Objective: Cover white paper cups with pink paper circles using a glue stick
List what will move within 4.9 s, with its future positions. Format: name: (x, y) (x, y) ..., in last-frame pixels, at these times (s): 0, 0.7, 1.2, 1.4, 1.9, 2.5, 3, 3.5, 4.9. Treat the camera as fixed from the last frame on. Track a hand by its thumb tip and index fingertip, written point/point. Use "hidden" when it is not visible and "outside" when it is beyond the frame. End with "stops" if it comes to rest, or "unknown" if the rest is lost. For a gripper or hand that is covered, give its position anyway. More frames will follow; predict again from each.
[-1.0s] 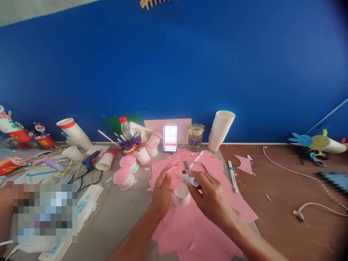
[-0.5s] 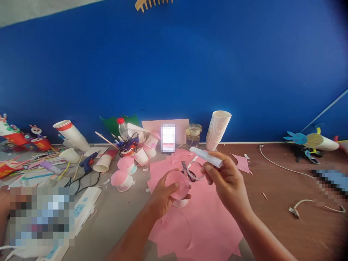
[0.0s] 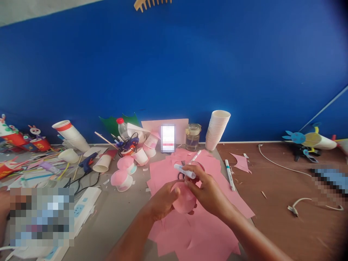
white glue stick: (185, 171) (197, 163) (200, 166) (189, 175) (180, 186) (178, 184) (183, 181) (184, 179) (185, 178)
pink paper circle: (184, 197) (181, 176) (175, 177) (176, 179) (175, 182) (173, 183) (174, 181) stops
left hand: (182, 188)/(197, 185) (174, 181)/(184, 167) (178, 177)/(180, 167) (169, 173)/(181, 166) (159, 169)/(177, 166) (163, 170)/(177, 177) (164, 170)/(177, 171) (163, 169)/(173, 166) (164, 170)/(170, 165)
right hand: (189, 180)/(181, 169) (194, 171)/(196, 163) (201, 174)/(200, 165) (192, 181)/(188, 172) (182, 190)/(177, 185) (183, 188)/(175, 184) (186, 186)/(180, 180) stops

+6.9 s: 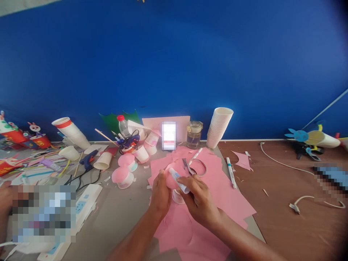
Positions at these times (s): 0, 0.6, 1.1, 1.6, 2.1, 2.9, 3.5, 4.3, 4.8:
white glue stick: (179, 181) (179, 183) (182, 180) (187, 178) (189, 178) (198, 157) (189, 162) (178, 168) (179, 170)
pink paper circle: (172, 177) (172, 176) (174, 176) (174, 177) (173, 175) (170, 172) (177, 181) (184, 192) (185, 192)
left hand: (164, 168)/(174, 174) (164, 169)/(173, 173) (167, 169)/(174, 170) (165, 167)/(175, 163) (164, 167)/(173, 163) (158, 165)/(167, 165) (167, 170)/(178, 167) (172, 176)/(187, 174) (172, 177)/(188, 174)
right hand: (182, 187)/(176, 183) (181, 189)/(176, 184) (186, 184)/(181, 179) (189, 181)/(184, 178) (192, 182)/(186, 177) (207, 158)/(206, 159) (193, 168)/(194, 168) (189, 175)/(184, 180) (186, 177)/(182, 178)

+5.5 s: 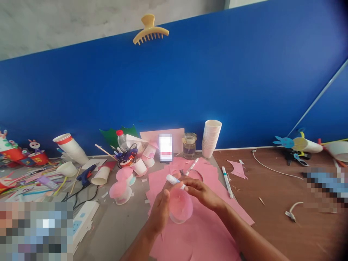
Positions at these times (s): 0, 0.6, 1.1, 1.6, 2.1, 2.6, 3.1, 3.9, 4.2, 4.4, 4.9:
right hand: (183, 187)/(180, 190) (183, 188)/(182, 185) (182, 190)/(177, 186) (183, 188)/(180, 189) (182, 189)/(184, 187) (183, 193)/(181, 187) (184, 190)/(179, 190) (182, 189)/(179, 192) (184, 190)/(180, 192) (183, 187)/(186, 188) (184, 187)/(186, 186)

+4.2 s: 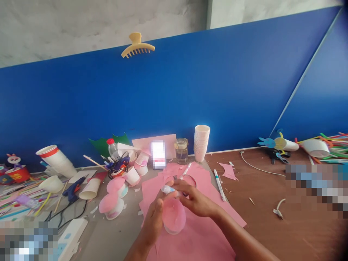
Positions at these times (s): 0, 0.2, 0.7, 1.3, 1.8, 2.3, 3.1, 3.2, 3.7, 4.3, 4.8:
white glue stick: (169, 190) (171, 190) (171, 190) (169, 189) (172, 191) (189, 178) (197, 178) (208, 167) stops
pink paper circle: (173, 215) (175, 215) (175, 214) (173, 214) (175, 215) (167, 207) (164, 197) (165, 199) (171, 213) (171, 211) (174, 195)
left hand: (162, 197)/(174, 191) (163, 198)/(176, 192) (164, 198)/(177, 194) (162, 197)/(174, 191) (164, 198)/(178, 195) (154, 193)/(170, 187) (153, 188)/(166, 183) (152, 190)/(166, 183) (154, 191)/(166, 181) (145, 185)/(159, 175) (147, 183)/(158, 174)
right hand: (176, 198)/(172, 200) (176, 194)/(179, 195) (177, 194)/(179, 193) (176, 197)/(174, 199) (178, 195)/(180, 195) (190, 181)/(187, 181) (191, 174)/(188, 175) (185, 177)/(179, 181) (169, 201)/(163, 192) (180, 200)/(178, 194) (187, 190)/(182, 183)

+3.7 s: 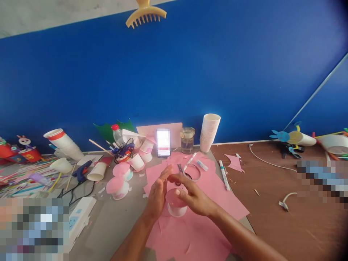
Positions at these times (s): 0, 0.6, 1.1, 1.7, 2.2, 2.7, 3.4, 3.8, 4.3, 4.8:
pink paper circle: (176, 198) (176, 196) (179, 181) (182, 186) (176, 196) (176, 199) stops
left hand: (160, 177)/(171, 167) (150, 170)/(163, 162) (152, 168)/(163, 160) (177, 218)/(167, 177) (181, 211)/(171, 175) (182, 216)/(171, 177) (181, 215)/(178, 182) (182, 214)/(176, 180) (184, 215)/(174, 178) (182, 209)/(187, 190)
right hand: (175, 187)/(168, 177) (185, 186)/(182, 181) (193, 177)/(188, 170) (197, 184)/(186, 182) (181, 210)/(175, 210) (187, 209)/(178, 199) (177, 205)/(168, 193) (177, 208)/(167, 196) (180, 209)/(174, 186) (175, 205)/(169, 193)

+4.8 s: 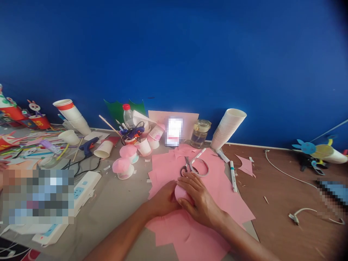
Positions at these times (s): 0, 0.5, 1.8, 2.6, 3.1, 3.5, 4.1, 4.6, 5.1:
pink paper circle: (185, 194) (184, 193) (181, 188) (180, 188) (181, 188) (181, 188) (166, 173) (163, 164) (176, 174)
white paper cup: hidden hidden (182, 200) hidden hidden hidden (174, 184) (167, 176) (174, 189)
left hand: (188, 203)/(195, 185) (185, 202)/(195, 188) (184, 196)/(182, 181) (182, 195)/(186, 186) (184, 198)/(187, 186) (182, 198)/(186, 185) (172, 183)/(172, 175) (156, 167)/(172, 173) (166, 173)/(184, 187)
right hand: (181, 197)/(176, 184) (182, 195)/(174, 182) (182, 201)/(180, 181) (180, 199)/(173, 189) (179, 201)/(173, 188) (179, 200)/(174, 187) (191, 201)/(195, 177) (182, 199)/(182, 180) (197, 182)/(193, 167)

